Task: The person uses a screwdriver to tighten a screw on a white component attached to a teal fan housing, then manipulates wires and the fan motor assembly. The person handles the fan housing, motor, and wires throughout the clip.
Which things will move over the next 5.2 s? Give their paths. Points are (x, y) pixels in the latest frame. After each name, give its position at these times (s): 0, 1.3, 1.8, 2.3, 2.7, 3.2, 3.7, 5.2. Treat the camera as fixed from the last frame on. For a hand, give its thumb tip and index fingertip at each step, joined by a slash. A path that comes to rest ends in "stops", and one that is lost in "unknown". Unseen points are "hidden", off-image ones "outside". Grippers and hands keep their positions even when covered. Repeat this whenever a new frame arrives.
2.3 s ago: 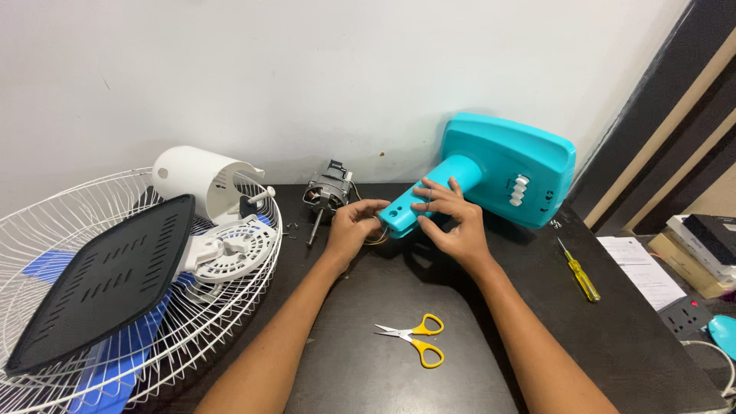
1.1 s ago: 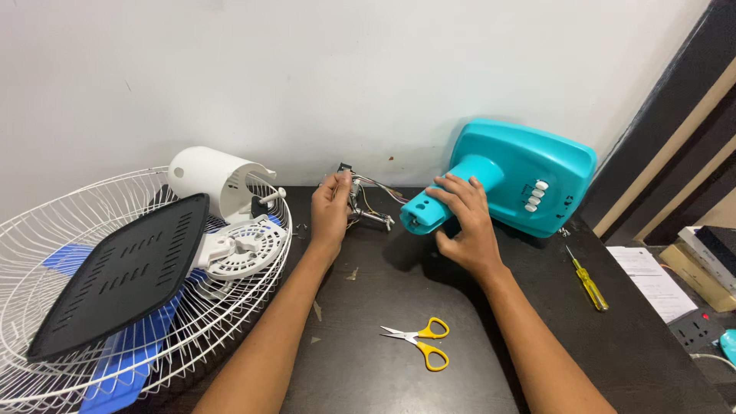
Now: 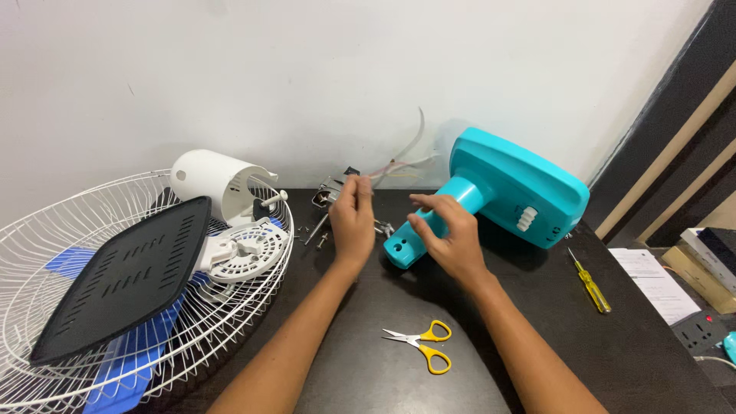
teal fan base housing: (497, 193) (508, 188) (508, 188) (508, 188) (508, 188) (508, 188) (508, 188) (516, 147)
bundle of motor wires: (389, 169) (428, 195) (449, 208) (442, 216) (438, 213) (414, 199) (385, 223) (459, 204)
left hand: (365, 179)/(371, 196) (421, 208)/(425, 193) (444, 232)/(448, 215) (432, 229)/(430, 228) (428, 214)/(414, 189) (425, 205)/(422, 194) (381, 185)/(386, 186) (450, 219)/(452, 200)
right hand: (412, 218)/(415, 197) (431, 197)/(417, 209) (467, 192)/(440, 200) (470, 189)/(451, 202) (455, 186)/(440, 197) (419, 210)/(419, 210) (401, 223)/(399, 213) (537, 164)/(495, 162)

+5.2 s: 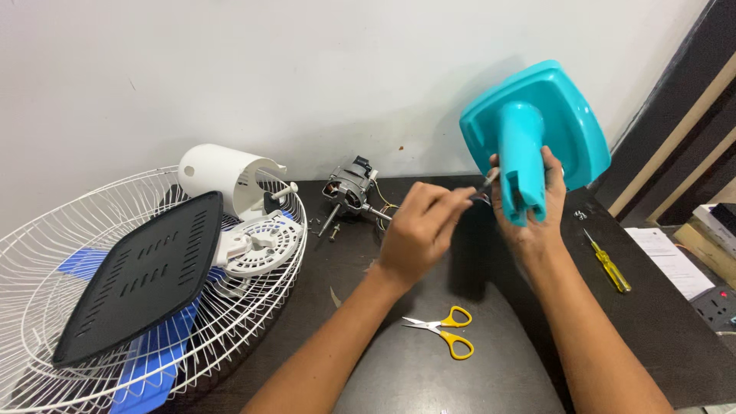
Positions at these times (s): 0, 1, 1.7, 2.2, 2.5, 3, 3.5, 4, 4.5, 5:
teal fan base housing: (529, 132) (509, 136) (497, 138) (518, 140) (519, 145) (529, 149) (529, 154) (529, 156) (539, 157) (544, 156)
bundle of motor wires: (477, 192) (476, 210) (468, 196) (378, 203) (441, 201) (424, 202) (418, 206) (413, 215) (381, 207) (412, 220)
left hand: (467, 208)/(470, 189) (458, 210)/(479, 199) (454, 206)/(465, 184) (439, 213)/(458, 183) (440, 200)/(445, 189) (426, 202)/(424, 196) (427, 209)/(428, 196) (425, 223)/(434, 205) (418, 226)/(440, 192) (429, 214)/(433, 196)
right hand: (550, 148)/(506, 149) (535, 152)/(492, 153) (514, 158)/(476, 158) (513, 159)/(479, 157) (500, 167)/(477, 167) (489, 173)/(482, 164) (483, 178)/(484, 168) (482, 181)/(487, 172) (488, 179)/(495, 169) (494, 177)/(499, 166)

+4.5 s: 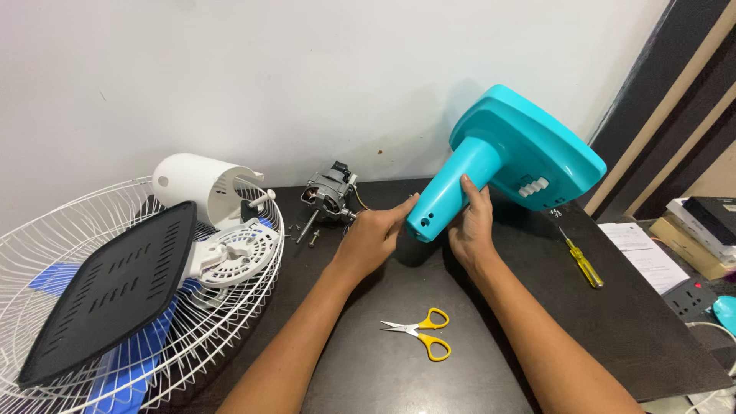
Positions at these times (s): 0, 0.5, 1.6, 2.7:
bundle of motor wires: (359, 209) (392, 221) (390, 227) (398, 225)
left hand: (397, 227)/(417, 192) (407, 214)/(412, 196) (389, 214)/(396, 198) (402, 207)/(393, 192)

